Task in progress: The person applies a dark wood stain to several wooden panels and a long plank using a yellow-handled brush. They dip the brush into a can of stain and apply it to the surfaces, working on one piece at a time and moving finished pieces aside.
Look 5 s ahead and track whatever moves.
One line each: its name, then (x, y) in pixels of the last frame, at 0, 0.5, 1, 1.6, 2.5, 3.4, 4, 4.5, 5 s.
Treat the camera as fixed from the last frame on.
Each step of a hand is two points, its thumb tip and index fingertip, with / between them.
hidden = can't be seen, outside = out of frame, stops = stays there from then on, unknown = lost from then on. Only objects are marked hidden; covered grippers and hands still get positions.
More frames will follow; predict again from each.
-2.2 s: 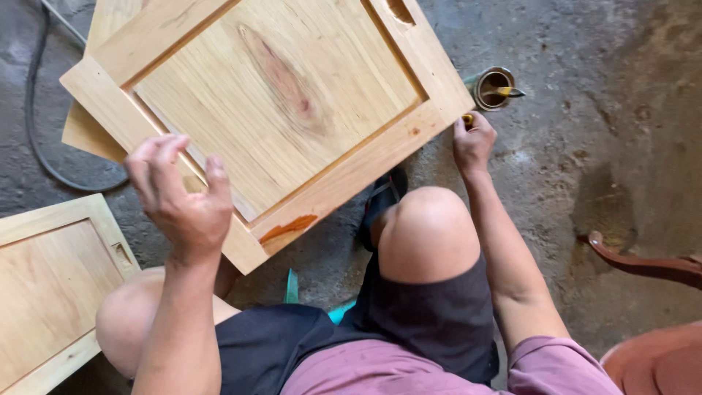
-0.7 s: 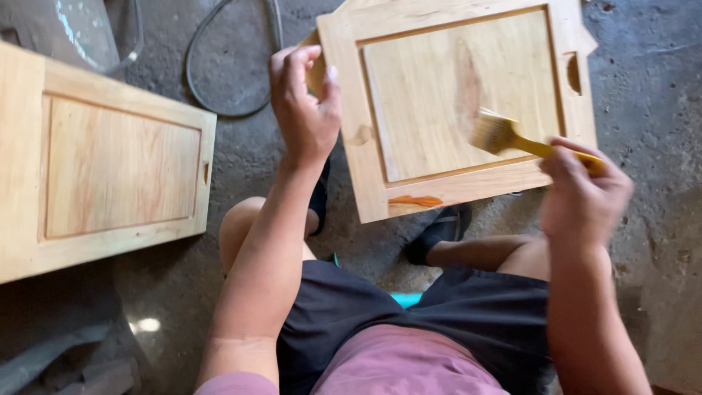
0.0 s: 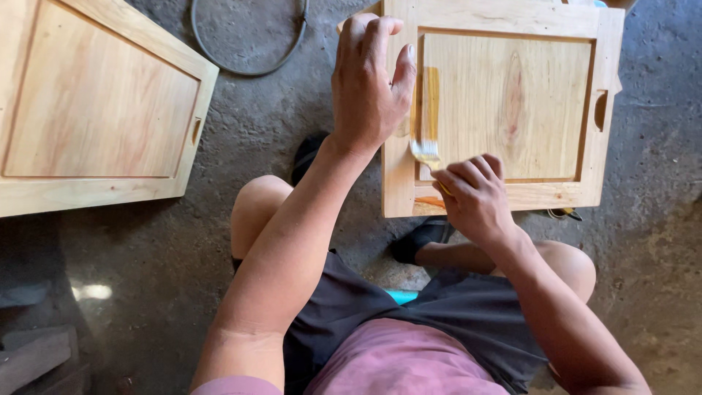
yellow-handled paintbrush: (433, 165) (426, 56) (446, 57) (442, 41) (454, 156) (456, 196) (440, 177) (449, 208) (439, 196)
right hand: (438, 175)/(438, 170) (438, 54)/(439, 56) (457, 37)/(457, 45) (455, 36)/(454, 42) (456, 161)/(458, 160) (469, 200)/(473, 195) (435, 177)/(436, 178) (452, 218)/(447, 213) (449, 198)/(450, 197)

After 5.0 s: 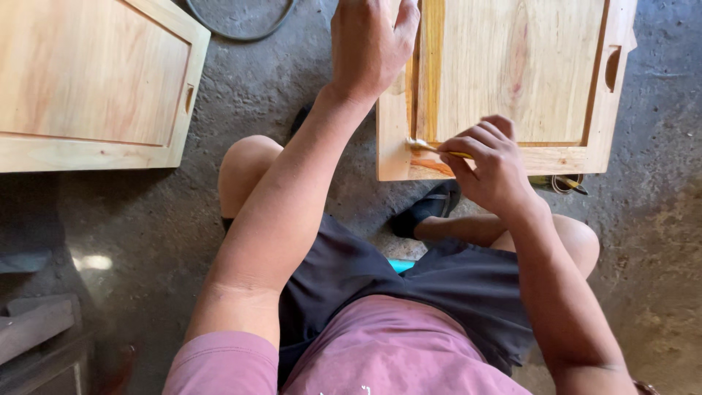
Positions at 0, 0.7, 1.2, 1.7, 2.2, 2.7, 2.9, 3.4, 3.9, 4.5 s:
yellow-handled paintbrush: (439, 151) (458, 66) (435, 172) (429, 136) (436, 96) (482, 106) (502, 110) (568, 124) (601, 114) (679, 140)
wooden door panel with a dark knot: (507, 66) (507, 66) (507, 66) (507, 66) (507, 66) (507, 66) (507, 66) (507, 66) (507, 59) outside
left hand: outside outside outside/(402, 8) outside outside (381, 13)/(367, 0) (373, 46)/(358, 37) (335, 44)/(327, 52) (367, 76)/(367, 84) outside
right hand: (449, 154)/(450, 152) (462, 72)/(460, 72) (443, 186)/(437, 179) (431, 147)/(428, 138) (445, 97)/(440, 100) (482, 125)/(487, 113) (494, 129)/(506, 113) (547, 144)/(570, 129) (587, 126)/(607, 116) (693, 158)/(689, 149)

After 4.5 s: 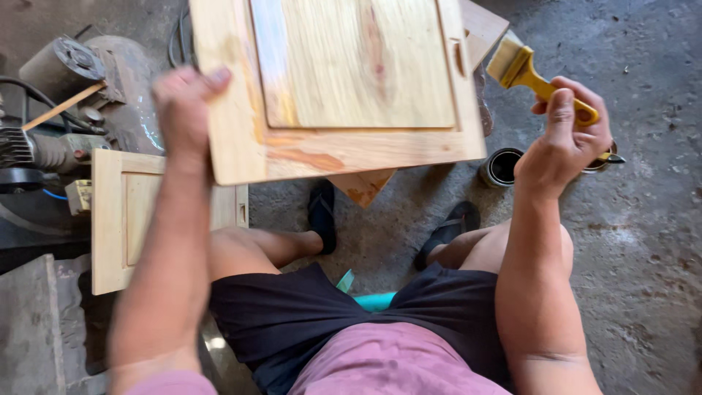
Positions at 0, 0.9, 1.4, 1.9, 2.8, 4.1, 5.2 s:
yellow-handled paintbrush: (534, 82) (387, 79) hidden hidden (273, 167) (538, 84) (666, 94)
wooden door panel with a dark knot: (351, 53) (194, 245) (135, 316) (147, 347) (191, 270) (198, 244) (198, 244)
plain light wooden door panel: (477, 38) (477, 38) (477, 38) (477, 38) (477, 38) (401, 73) hidden
right hand: (564, 89)/(558, 83) (395, 75)/(393, 72) unknown

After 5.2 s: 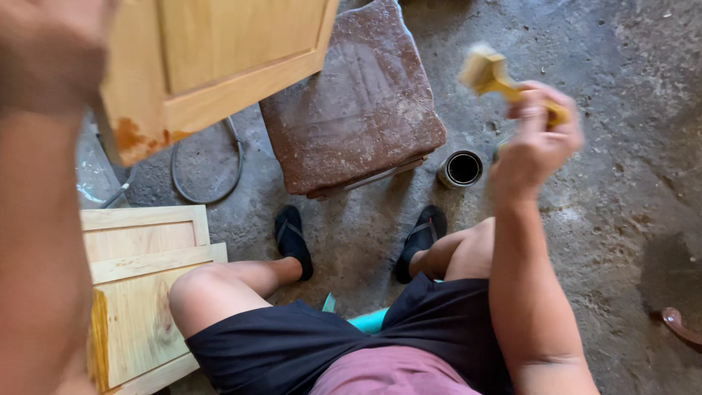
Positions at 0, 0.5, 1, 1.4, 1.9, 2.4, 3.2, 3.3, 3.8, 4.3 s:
yellow-handled paintbrush: (509, 90) (599, 95) (419, 105) (385, 110) (356, 142) (356, 136) (348, 133) (349, 133) (508, 76) (569, 87)
plain light wooden door panel: hidden (345, 141) (320, 134) (344, 126) (353, 111) (361, 118) (361, 109) (362, 109) (372, 111) (372, 111)
right hand: (531, 95)/(526, 91) (637, 107)/(625, 102) (436, 98)/(434, 96) (396, 106)/(394, 105) (355, 140)/(356, 136) (358, 136)/(359, 131) (351, 138)/(352, 135) (351, 138)/(352, 134) (524, 84)/(525, 75) (592, 97)/(591, 90)

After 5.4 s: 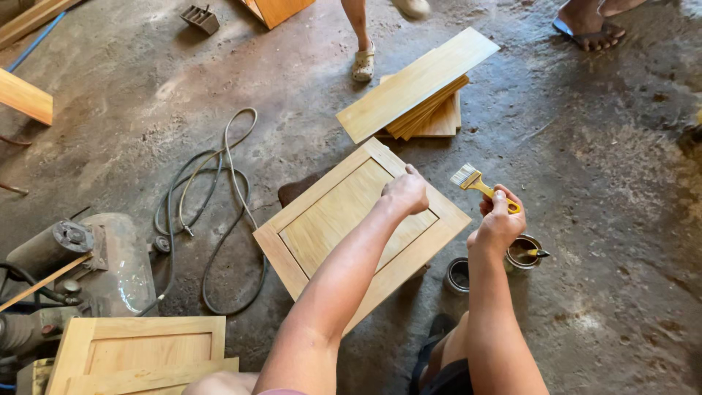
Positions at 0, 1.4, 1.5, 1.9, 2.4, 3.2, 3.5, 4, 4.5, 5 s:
yellow-handled paintbrush: (484, 189) (480, 251) (491, 258) (518, 247) (359, 207) (283, 222) (288, 204) (312, 236) (318, 261) (320, 273)
left hand: (415, 193)/(402, 162) (315, 233)/(312, 213) (312, 233)/(308, 212) (289, 230)/(282, 213) (250, 236)/(239, 222) (239, 239)/(229, 228) (243, 239)/(235, 227) (254, 236)/(245, 225) (258, 235)/(250, 225) (261, 236)/(252, 226)
right hand: (501, 189)/(500, 185) (485, 247)/(487, 247) (499, 251)/(502, 252) (535, 247)/(537, 248) (368, 209)/(366, 201) (286, 218)/(286, 219) (290, 201)/(292, 200) (309, 232)/(311, 231) (315, 260)/(317, 258) (323, 271)/(324, 268)

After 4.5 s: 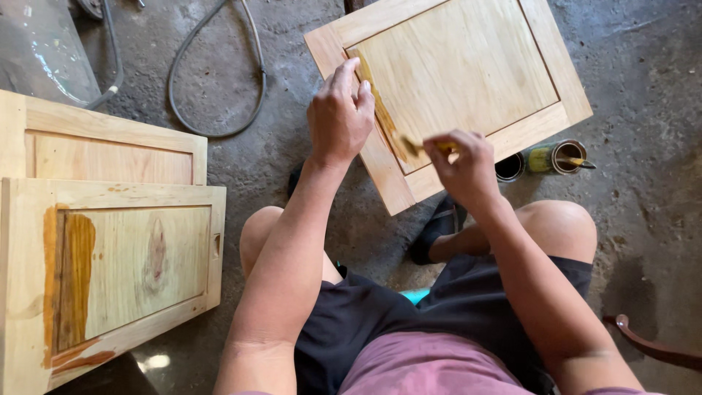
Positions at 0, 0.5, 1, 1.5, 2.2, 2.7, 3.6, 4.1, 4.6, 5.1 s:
yellow-handled paintbrush: (426, 147) (421, 162) (428, 158) (420, 128) (385, 59) (366, 44) (387, 67) (389, 93) (424, 166) (446, 159)
left hand: (364, 81)/(354, 57) (365, 84)/(356, 60) (367, 82)/(361, 57) (364, 86)/(357, 63) (350, 81)/(339, 57) (343, 79)/(330, 54) (344, 76)/(331, 52) (343, 75)/(331, 51) (351, 74)/(342, 51) (341, 87)/(332, 68)
right hand: (424, 145)/(425, 142) (428, 162)/(428, 158) (433, 155)/(435, 151) (423, 119)/(421, 116) (380, 48)/(380, 48) (377, 43)/(376, 46) (382, 64)/(384, 64) (392, 87)/(393, 89) (428, 173)/(429, 167) (442, 163)/(444, 158)

